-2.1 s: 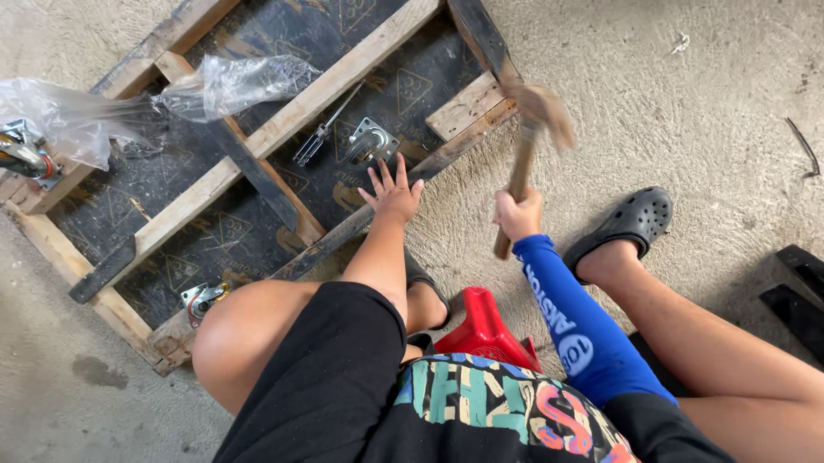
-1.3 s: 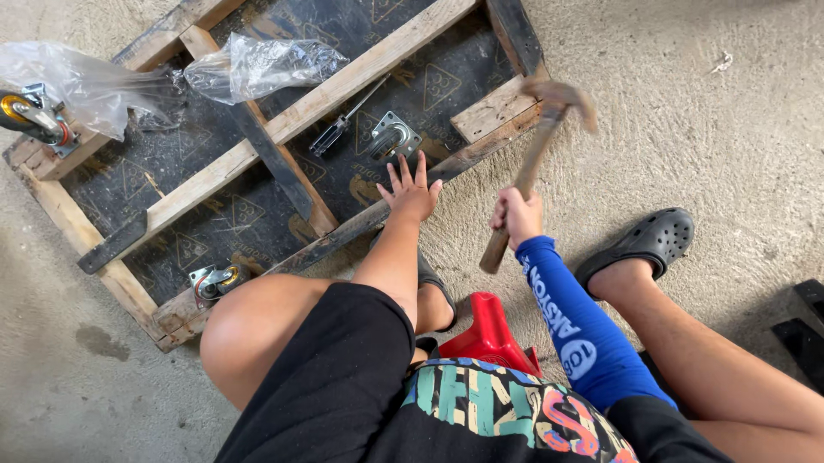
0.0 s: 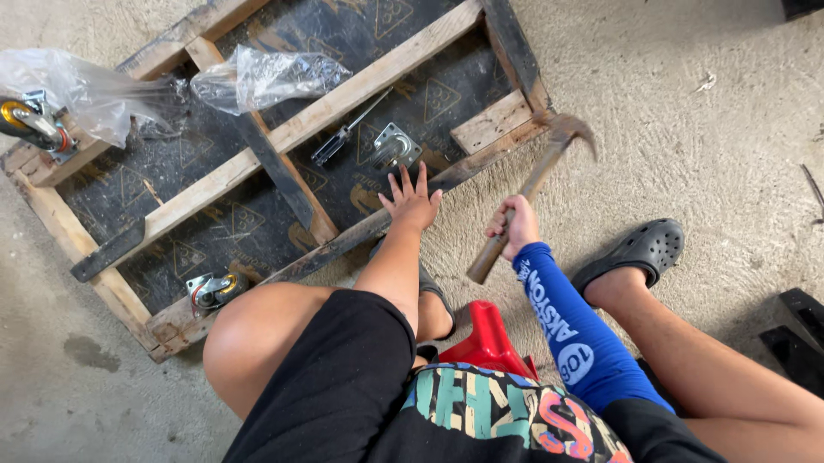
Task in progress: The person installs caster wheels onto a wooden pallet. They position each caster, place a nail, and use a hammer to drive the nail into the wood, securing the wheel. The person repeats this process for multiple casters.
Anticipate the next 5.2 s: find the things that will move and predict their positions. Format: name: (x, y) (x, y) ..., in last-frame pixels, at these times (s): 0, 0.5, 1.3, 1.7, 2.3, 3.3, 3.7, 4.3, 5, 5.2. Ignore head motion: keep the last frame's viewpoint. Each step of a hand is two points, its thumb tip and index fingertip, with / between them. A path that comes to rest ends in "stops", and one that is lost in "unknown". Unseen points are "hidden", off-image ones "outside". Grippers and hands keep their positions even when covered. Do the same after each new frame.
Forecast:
wooden-handled claw hammer: (529, 186) (520, 182) (517, 197) (541, 181) (545, 170) (514, 158) (537, 161) (527, 154) (565, 158) (541, 169)
right hand: (506, 198)/(506, 209) (508, 209)/(509, 208) (494, 219)/(494, 227) (540, 215)/(543, 219) (546, 199)/(556, 200) (525, 191)/(535, 191) (543, 191)/(553, 189) (545, 192)/(556, 190) (568, 196)/(573, 194) (526, 199)/(524, 201)

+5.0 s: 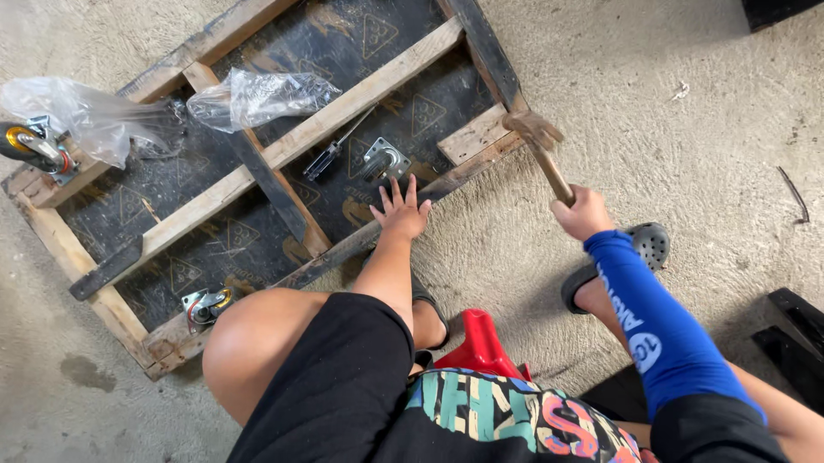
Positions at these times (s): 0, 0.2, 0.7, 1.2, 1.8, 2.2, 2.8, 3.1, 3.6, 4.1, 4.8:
wooden-handled claw hammer: (550, 167) (528, 178) (516, 187) (507, 187) (503, 186) (502, 188) (516, 156) (531, 192) (500, 224) (492, 198) (512, 152)
right hand: (555, 203)/(559, 201) (514, 208)/(513, 210) (496, 206)/(498, 206) (507, 217)/(506, 213) (501, 210)/(507, 212) (501, 210)/(503, 208) (500, 187)/(505, 188) (513, 211)/(519, 201) (486, 232)/(493, 242) (481, 218)/(486, 233) (501, 182)/(507, 192)

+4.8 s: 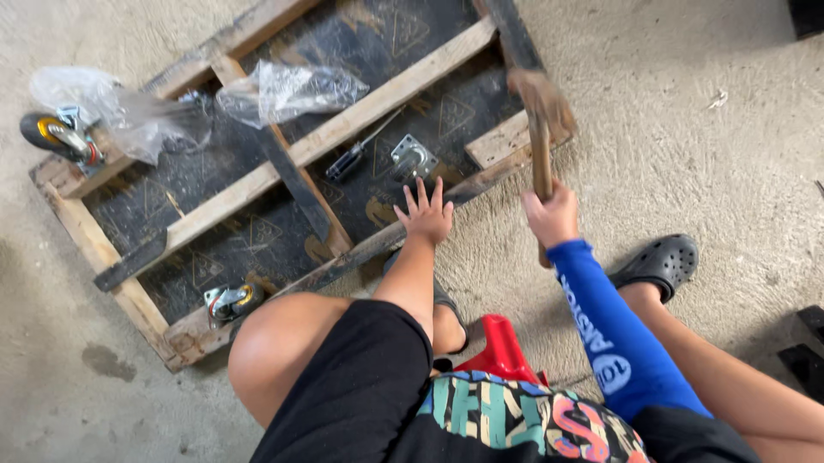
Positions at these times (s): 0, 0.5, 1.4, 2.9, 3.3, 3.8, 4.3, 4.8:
wooden-handled claw hammer: (542, 157) (590, 207) (599, 195) (520, 196) (632, 215) (621, 187) (533, 212) (537, 229)
right hand: (529, 188)/(534, 197) (566, 234)/(561, 240) (557, 223)/(556, 225) (510, 214)/(513, 217) (557, 194)/(559, 196) (557, 205)/(561, 210) (533, 216)/(534, 239) (537, 221)/(532, 246)

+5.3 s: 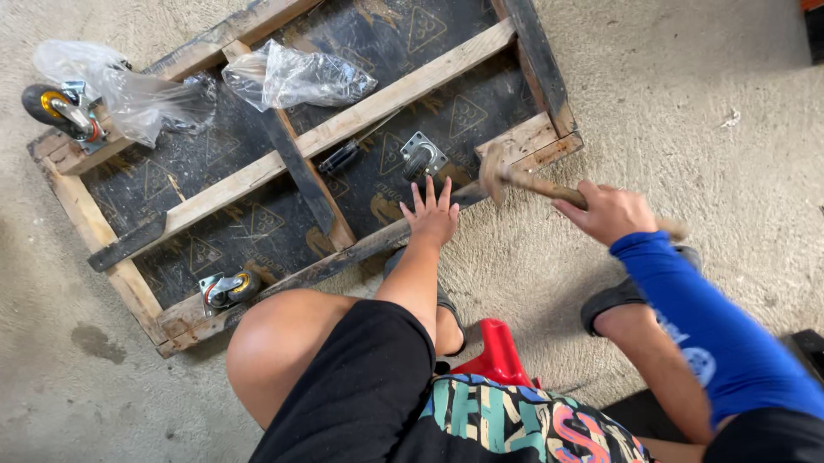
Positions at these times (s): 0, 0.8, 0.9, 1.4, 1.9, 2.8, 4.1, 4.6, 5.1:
wooden-handled claw hammer: (566, 195) (608, 172) (603, 164) (575, 198) (659, 180) (679, 184) (672, 225) (645, 211) (662, 217)
caster wheel with metal plate: (420, 157) (420, 157) (420, 157) (420, 157) (420, 157) (496, 140) (494, 160) (492, 162) (489, 167)
left hand: (458, 202)/(449, 174) (455, 205)/(448, 180) (454, 205)/(447, 179) (454, 206)/(448, 179) (441, 187)/(422, 182) (495, 150)/(489, 120) (488, 173)/(486, 147) (486, 176)/(479, 149) (499, 200)/(465, 144)
right hand: (555, 204)/(582, 200) (597, 186)/(618, 166) (589, 181)/(614, 163) (573, 208)/(593, 191) (645, 206)/(675, 178) (666, 189)/(696, 198) (663, 229)/(682, 241) (650, 226)/(661, 239) (656, 227)/(650, 248)

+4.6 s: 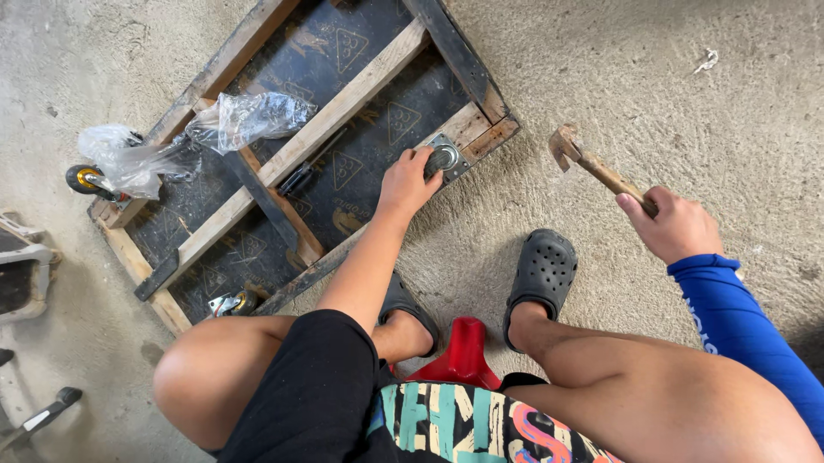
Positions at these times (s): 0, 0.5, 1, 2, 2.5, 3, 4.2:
wooden-handled claw hammer: (618, 184) (629, 190) (643, 204) (641, 201) (637, 178) (539, 144) (507, 137)
caster wheel with metal plate: (440, 159) (444, 164) (446, 162) (447, 164) (455, 157) stops
left hand: (440, 174)/(430, 148) (463, 195)/(419, 146) (466, 180)/(434, 137) (456, 192)/(421, 147) (468, 184)/(448, 131) (471, 175)/(458, 144) (465, 181)/(451, 156)
right hand: (622, 201)/(646, 213) (622, 203)/(621, 226) (634, 214)/(632, 238) (636, 219)/(635, 241) (632, 190)/(633, 217) (555, 161)/(576, 167) (526, 151)/(541, 157)

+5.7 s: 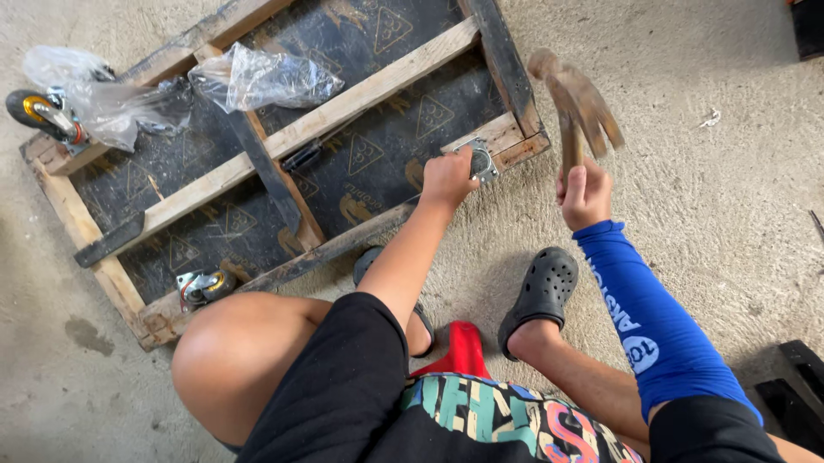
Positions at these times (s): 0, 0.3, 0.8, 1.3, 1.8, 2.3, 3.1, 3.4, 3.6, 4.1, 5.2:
wooden-handled claw hammer: (573, 139) (533, 157) (567, 167) (553, 234) (560, 219) (566, 230) (559, 211) (566, 198) (550, 208) (547, 194) (528, 198)
left hand: (475, 180)/(466, 156) (479, 179)/(469, 155) (476, 180)/(469, 147) (472, 176)/(472, 155) (466, 173)/(470, 153) (468, 173)/(470, 154) (463, 170)/(467, 154) (462, 176)/(465, 155) (465, 176)/(466, 152) (463, 179)/(465, 155) (466, 162)/(471, 149)
right hand: (571, 168)/(556, 187) (545, 173)/(548, 205) (575, 187)/(585, 203) (544, 245)/(573, 230) (546, 232)/(578, 227) (560, 238)/(588, 225) (551, 224)/(579, 221) (571, 215)/(591, 221) (559, 220)/(574, 229) (554, 212)/(565, 227) (535, 217)/(545, 237)

